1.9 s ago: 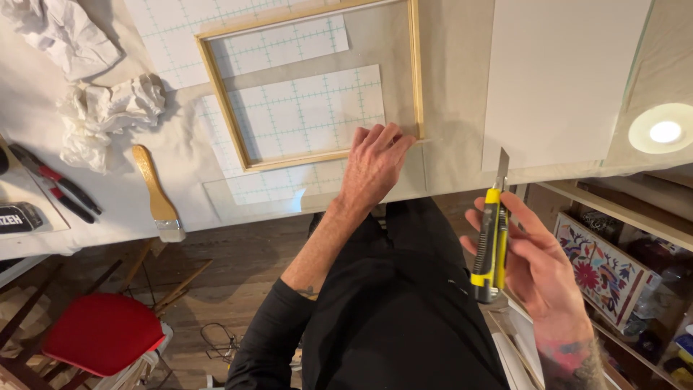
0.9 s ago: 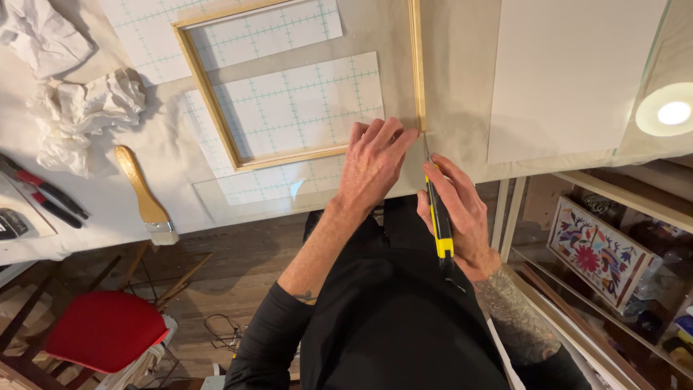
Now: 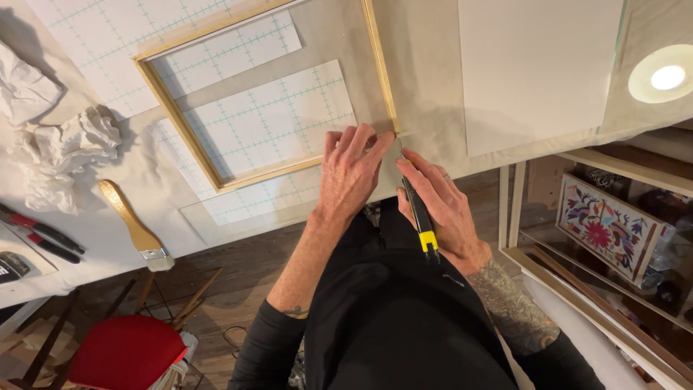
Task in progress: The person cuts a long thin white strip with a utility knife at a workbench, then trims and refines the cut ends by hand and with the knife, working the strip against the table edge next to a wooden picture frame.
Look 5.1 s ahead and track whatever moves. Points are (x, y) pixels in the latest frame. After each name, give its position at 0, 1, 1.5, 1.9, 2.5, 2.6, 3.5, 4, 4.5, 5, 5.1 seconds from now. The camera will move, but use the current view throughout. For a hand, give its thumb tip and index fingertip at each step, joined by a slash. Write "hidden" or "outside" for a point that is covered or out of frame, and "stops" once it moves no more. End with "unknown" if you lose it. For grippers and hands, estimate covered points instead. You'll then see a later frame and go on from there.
yellow and black utility knife: (419, 211) (419, 210) (418, 206) (455, 214) (492, 274) (489, 273) (465, 290) (458, 271) (409, 244) (402, 237) (401, 237)
long thin white strip: (311, 165) (305, 166) (309, 163) (311, 160) (314, 245) (296, 242) (320, 256) (314, 255) (312, 221) (307, 217) (306, 217)
left hand: (377, 151)/(390, 135) (374, 153)/(385, 136) (377, 154)/(383, 135) (378, 155)/(384, 137) (377, 235)/(381, 225) (354, 224)/(359, 214) (363, 240)/(364, 237) (362, 241)/(367, 230) (360, 210)/(367, 202) stops
right hand: (399, 193)/(401, 161) (400, 192)/(400, 161) (404, 186)/(404, 159) (427, 201)/(451, 181) (511, 249)/(500, 229) (506, 249)/(490, 231) (458, 293)/(466, 273) (448, 273)/(463, 253) (404, 251)/(410, 229) (400, 246)/(401, 224) (400, 245)/(400, 223)

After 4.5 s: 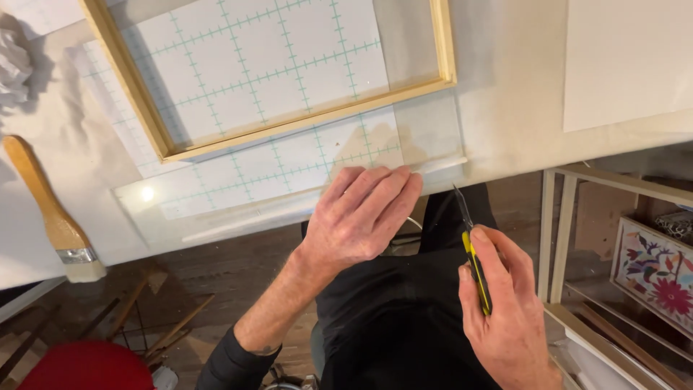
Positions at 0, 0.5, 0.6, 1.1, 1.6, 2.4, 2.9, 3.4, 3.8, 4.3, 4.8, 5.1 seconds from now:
yellow and black utility knife: (474, 258) (460, 248) (458, 247) (455, 266) (454, 238) (442, 231) (440, 220) (446, 215) (443, 224) (442, 221) (502, 225) (508, 142)
long thin white strip: (316, 203) (309, 199) (308, 198) (311, 196) (309, 196) (309, 197) (312, 197) (315, 204) (314, 211) (313, 208) (306, 213) (304, 223)
left hand: (398, 193)/(412, 175) (395, 190)/(408, 171) (395, 188)/(410, 171) (392, 192)/(411, 173) (391, 195)/(416, 169) (398, 194)/(418, 170) (400, 204)/(419, 171) (404, 204)/(425, 176) (404, 206)/(426, 183) (405, 205)/(426, 182) (401, 207)/(422, 187) (402, 202)/(400, 196)
right hand: (464, 270)/(479, 231) (454, 262)/(461, 224) (453, 262)/(460, 222) (448, 275)/(454, 244) (447, 253)/(462, 212) (437, 250)/(445, 205) (435, 249)/(448, 201) (438, 260)/(452, 203) (437, 263)/(452, 210) (436, 261)/(451, 208) (477, 233)/(534, 182) (473, 166)/(514, 133)

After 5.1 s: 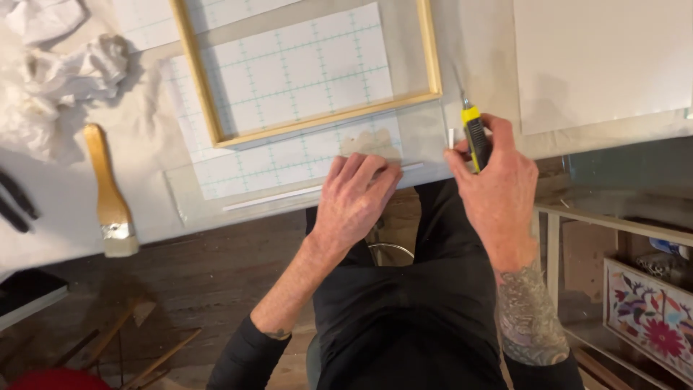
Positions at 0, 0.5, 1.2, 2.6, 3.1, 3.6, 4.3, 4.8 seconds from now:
yellow and black utility knife: (472, 128) (411, 277) (344, 300) (314, 375) (313, 371) (312, 377) (305, 383) (309, 376)
long thin white strip: (318, 188) (263, 377) (243, 348) (264, 354) (261, 358) (264, 358) (260, 366) (261, 364)
short white strip offcut: (450, 139) (393, 285) hidden hidden hidden hidden hidden hidden
left hand: (396, 175)/(395, 168) (264, 366)/(251, 376) (245, 356)/(242, 343) (265, 367)/(262, 345) (264, 374)/(260, 351) (265, 372)/(264, 349) (264, 377)/(260, 356) (266, 377)/(261, 357)
right hand: (449, 148)/(476, 120) (404, 285)/(407, 260) (339, 296)/(330, 278) (285, 366)/(277, 350) (284, 364)/(279, 352) (285, 369)/(276, 357) (283, 375)/(271, 358) (287, 372)/(277, 353)

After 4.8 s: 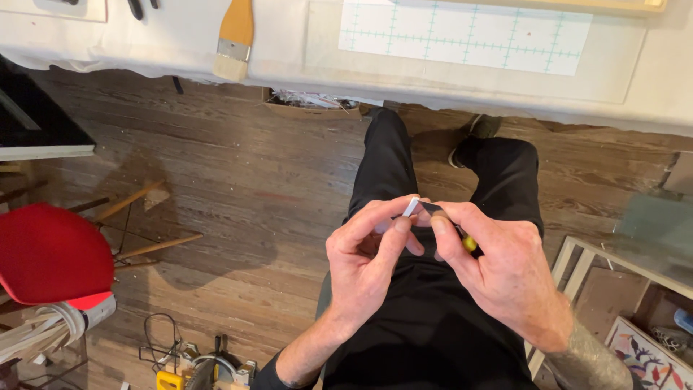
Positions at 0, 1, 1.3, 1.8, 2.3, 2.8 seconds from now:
yellow and black utility knife: (463, 238) (466, 241) (439, 226) (443, 217) (499, 218) (483, 222)
long thin white strip: (409, 209) (414, 208) (411, 206) (416, 207) (429, 218) (383, 189)
left hand: (407, 225)/(416, 200) (411, 225)/(420, 198) (408, 221)/(415, 189) (411, 220)/(421, 189) (415, 228)/(423, 214) (400, 223)/(394, 210)
right hand: (435, 227)/(431, 205) (440, 228)/(436, 204) (449, 228)/(439, 188) (452, 227)/(446, 194) (443, 219)/(437, 203) (424, 219)/(428, 203)

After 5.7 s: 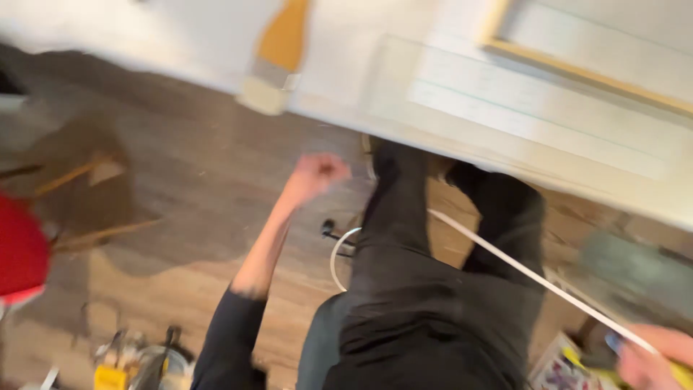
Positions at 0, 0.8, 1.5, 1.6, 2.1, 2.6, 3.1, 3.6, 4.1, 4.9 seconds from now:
long thin white strip: hidden (486, 318) (516, 352) (523, 370) (488, 383) outside outside outside outside outside
left hand: (347, 175)/(345, 175) (499, 342)/(519, 329) (505, 369)/(524, 369) (507, 375)/(528, 374) outside outside outside outside outside outside

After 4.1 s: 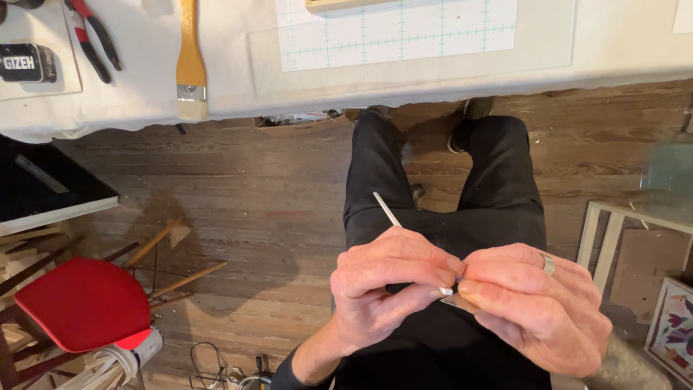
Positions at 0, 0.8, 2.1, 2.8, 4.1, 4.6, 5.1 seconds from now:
yellow and black utility knife: (457, 300) (467, 310) (473, 288) (469, 274) (594, 162) (583, 108) (553, 104)
long thin white strip: (393, 219) (401, 218) (353, 238) (355, 241) (435, 52) (433, 38) (428, 34)
left hand: (446, 291)/(444, 276) (456, 301)/(451, 283) (454, 288)/(456, 273) (454, 277)/(456, 262) (545, 61)/(555, 42) (525, 55)/(543, 26) (510, 67)/(539, 25)
right hand: (449, 289)/(481, 272) (453, 296)/(489, 284) (475, 288)/(488, 273) (461, 277)/(480, 261) (630, 111)/(599, 112) (562, 127)/(588, 81) (539, 126)/(576, 69)

